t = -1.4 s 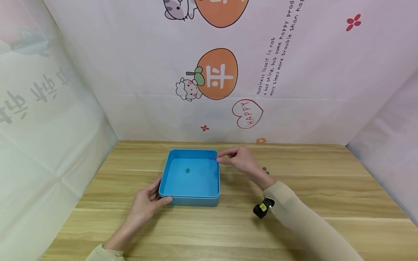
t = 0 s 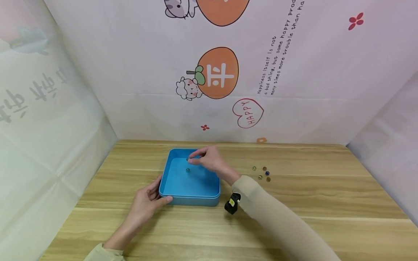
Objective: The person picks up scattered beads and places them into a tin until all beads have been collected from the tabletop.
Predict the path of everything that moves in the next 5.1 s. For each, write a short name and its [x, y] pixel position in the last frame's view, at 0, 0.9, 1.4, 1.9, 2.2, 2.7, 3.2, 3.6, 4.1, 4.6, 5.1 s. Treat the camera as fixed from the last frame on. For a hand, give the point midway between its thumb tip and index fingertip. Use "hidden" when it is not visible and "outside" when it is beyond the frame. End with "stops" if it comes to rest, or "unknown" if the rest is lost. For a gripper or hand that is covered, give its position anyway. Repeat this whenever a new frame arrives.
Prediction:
reddish-brown glass bead: [187, 159] [182, 166] [180, 167] [186, 176] [186, 176] [186, 176] [186, 176] [186, 176] [186, 176] hidden hidden
right hand: [193, 160] [187, 166] [187, 167] [191, 162] [203, 159] [228, 165] [247, 170] [258, 172] [270, 174] [275, 177] [274, 179]

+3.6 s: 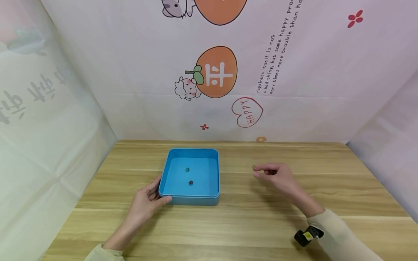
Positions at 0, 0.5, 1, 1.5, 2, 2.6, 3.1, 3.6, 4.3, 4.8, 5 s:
amber glass bead: [268, 178] [268, 178] [268, 178] [268, 178] [268, 179] [267, 179] [268, 179] [264, 176] [256, 170] [244, 165] [240, 163]
right hand: [258, 172] [270, 173] [275, 176] [274, 178] [272, 178] [272, 179] [272, 178] [270, 176] [260, 170] [249, 166] [244, 164]

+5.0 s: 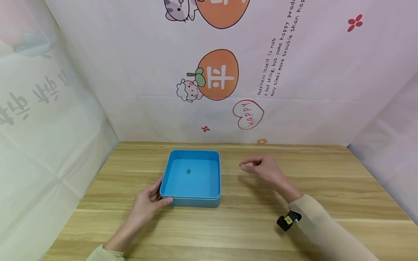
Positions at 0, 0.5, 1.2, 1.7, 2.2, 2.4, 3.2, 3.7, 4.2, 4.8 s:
amber glass bead: [240, 165] [229, 162] [212, 160] [199, 161] [193, 163] [192, 164] [184, 169] [183, 171] [183, 171] [189, 180]
right hand: [245, 166] [234, 164] [216, 161] [205, 162] [199, 163] [197, 163] [190, 169] [189, 170] [190, 171] [191, 166]

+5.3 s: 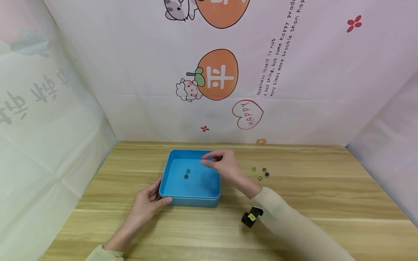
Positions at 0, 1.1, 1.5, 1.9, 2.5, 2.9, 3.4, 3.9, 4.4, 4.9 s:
right hand: [206, 161] [263, 167] [273, 171] [278, 173] [276, 173] [273, 173] [272, 174] [271, 174] stops

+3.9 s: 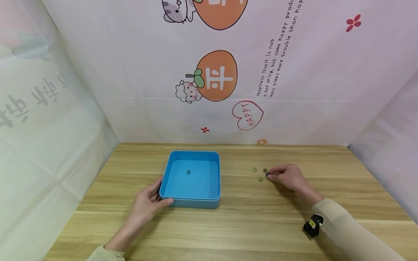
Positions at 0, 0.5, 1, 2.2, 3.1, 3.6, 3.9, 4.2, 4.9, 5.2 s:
dark blue glass bead: [267, 175] [268, 174] [265, 172] [249, 165] [234, 160] [221, 157] [211, 157] [204, 158] [190, 163] [184, 164]
right hand: [272, 175] [273, 174] [271, 172] [254, 166] [239, 161] [226, 158] [216, 157] [209, 159] [195, 162] [191, 165]

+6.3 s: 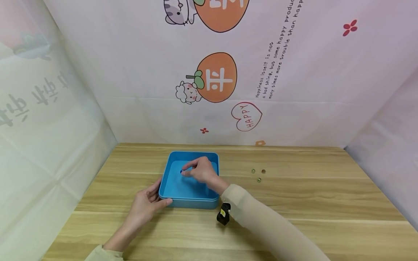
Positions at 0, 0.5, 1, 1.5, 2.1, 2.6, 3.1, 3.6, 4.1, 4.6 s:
dark blue glass bead: [182, 172] [181, 173] [181, 173] [189, 185] stops
right hand: [186, 171] [187, 172] [187, 172] [187, 169] [206, 168] [228, 174] [245, 177] [262, 180] [270, 184] [266, 181]

